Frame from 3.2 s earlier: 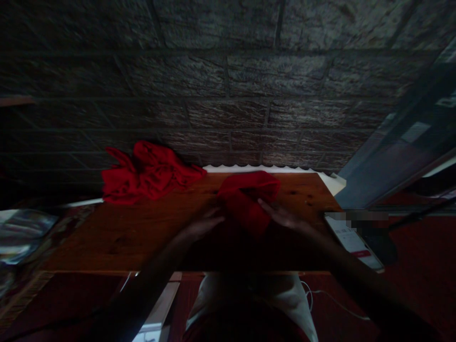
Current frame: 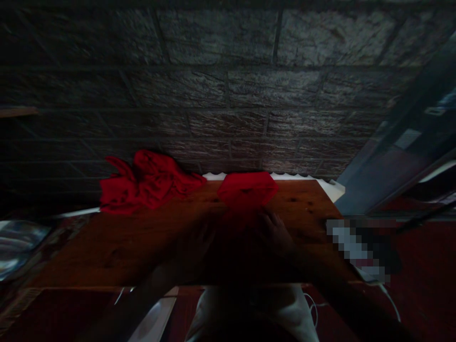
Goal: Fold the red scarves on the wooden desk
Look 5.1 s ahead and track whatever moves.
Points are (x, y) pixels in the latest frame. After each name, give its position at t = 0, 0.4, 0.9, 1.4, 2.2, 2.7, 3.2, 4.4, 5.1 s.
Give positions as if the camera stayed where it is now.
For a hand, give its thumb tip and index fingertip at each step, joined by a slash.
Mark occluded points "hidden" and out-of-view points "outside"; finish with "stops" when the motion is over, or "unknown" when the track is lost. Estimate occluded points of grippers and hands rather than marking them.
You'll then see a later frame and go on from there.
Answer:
left hand: (205, 258)/(217, 230) (228, 249)/(234, 243) (239, 237)/(238, 214) (226, 234)/(223, 218) (225, 191)/(224, 186) (222, 188)/(220, 187) stops
right hand: (257, 230)/(258, 213) (257, 230)/(256, 215) (257, 231)/(256, 215) (260, 227)/(254, 218) (271, 188)/(274, 180) (274, 189)/(274, 181) (227, 196)/(227, 195) (223, 194)/(221, 193) (220, 192)/(220, 192)

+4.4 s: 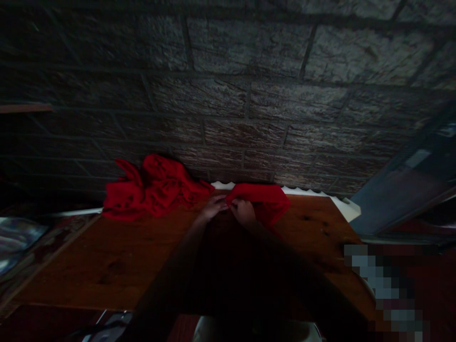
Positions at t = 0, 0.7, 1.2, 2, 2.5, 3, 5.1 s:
left hand: (230, 201)/(229, 197) (231, 202)/(230, 201) (233, 204)/(232, 197) (229, 199)/(228, 195) (257, 200)/(268, 188) (265, 191)/(271, 186) (234, 198)/(247, 191)
right hand: (231, 206)/(230, 204) (229, 204)/(228, 203) (242, 214)/(237, 212) (287, 198)/(285, 200) (280, 202)/(284, 196) unknown

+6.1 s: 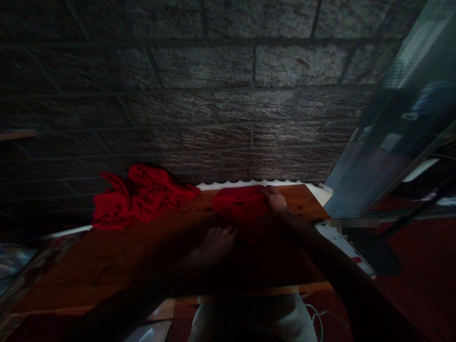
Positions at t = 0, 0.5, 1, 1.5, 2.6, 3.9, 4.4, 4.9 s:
left hand: (230, 241)/(237, 232) (234, 206)/(234, 195) (235, 199)/(232, 188) (241, 207)/(241, 196) (250, 223)/(257, 216) (224, 233)/(226, 224) (215, 245)/(216, 229) (216, 227)/(217, 225)
right hand: (268, 196)/(260, 189) (268, 199)/(261, 197) (250, 192)/(251, 182) (266, 197)/(262, 191) (269, 206)/(263, 200) (269, 209)/(263, 208) (269, 209)/(264, 208) (258, 227)/(251, 224)

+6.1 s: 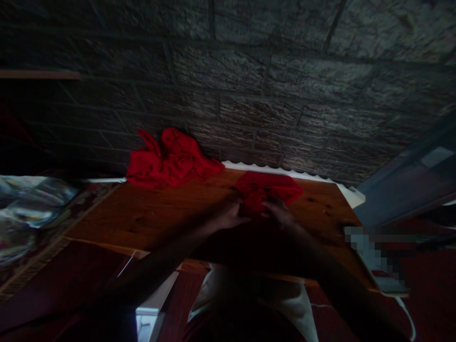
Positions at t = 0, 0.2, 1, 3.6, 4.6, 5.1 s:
left hand: (254, 221)/(251, 207) (257, 222)/(258, 215) (232, 213)/(229, 214) (236, 197)/(235, 199) (245, 175)/(243, 176) (251, 177)/(246, 176)

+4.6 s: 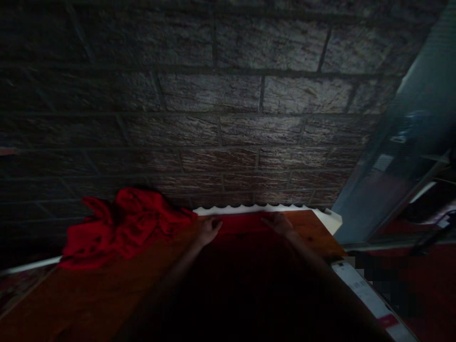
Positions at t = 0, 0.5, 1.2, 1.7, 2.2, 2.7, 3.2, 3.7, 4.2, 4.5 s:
red scarf: (244, 234) (249, 237) (260, 237) (260, 236) (260, 234) (261, 234) (260, 237) stops
left hand: (222, 221)/(221, 223) (227, 224)/(223, 222) (248, 232)/(248, 216) (248, 232)/(250, 220) (248, 228)/(249, 225) (247, 229)/(251, 228) (249, 230)/(257, 224) (249, 227)/(254, 224) (249, 228)/(256, 219) (242, 225)/(252, 218)
right hand: (263, 218)/(268, 219) (269, 219)/(269, 218) (269, 225)/(269, 214) (269, 227)/(264, 218) (265, 226)/(261, 224) (267, 227)/(265, 228) (267, 230)/(257, 222) (263, 230)/(256, 219) (267, 222)/(261, 217) (268, 223)/(262, 218)

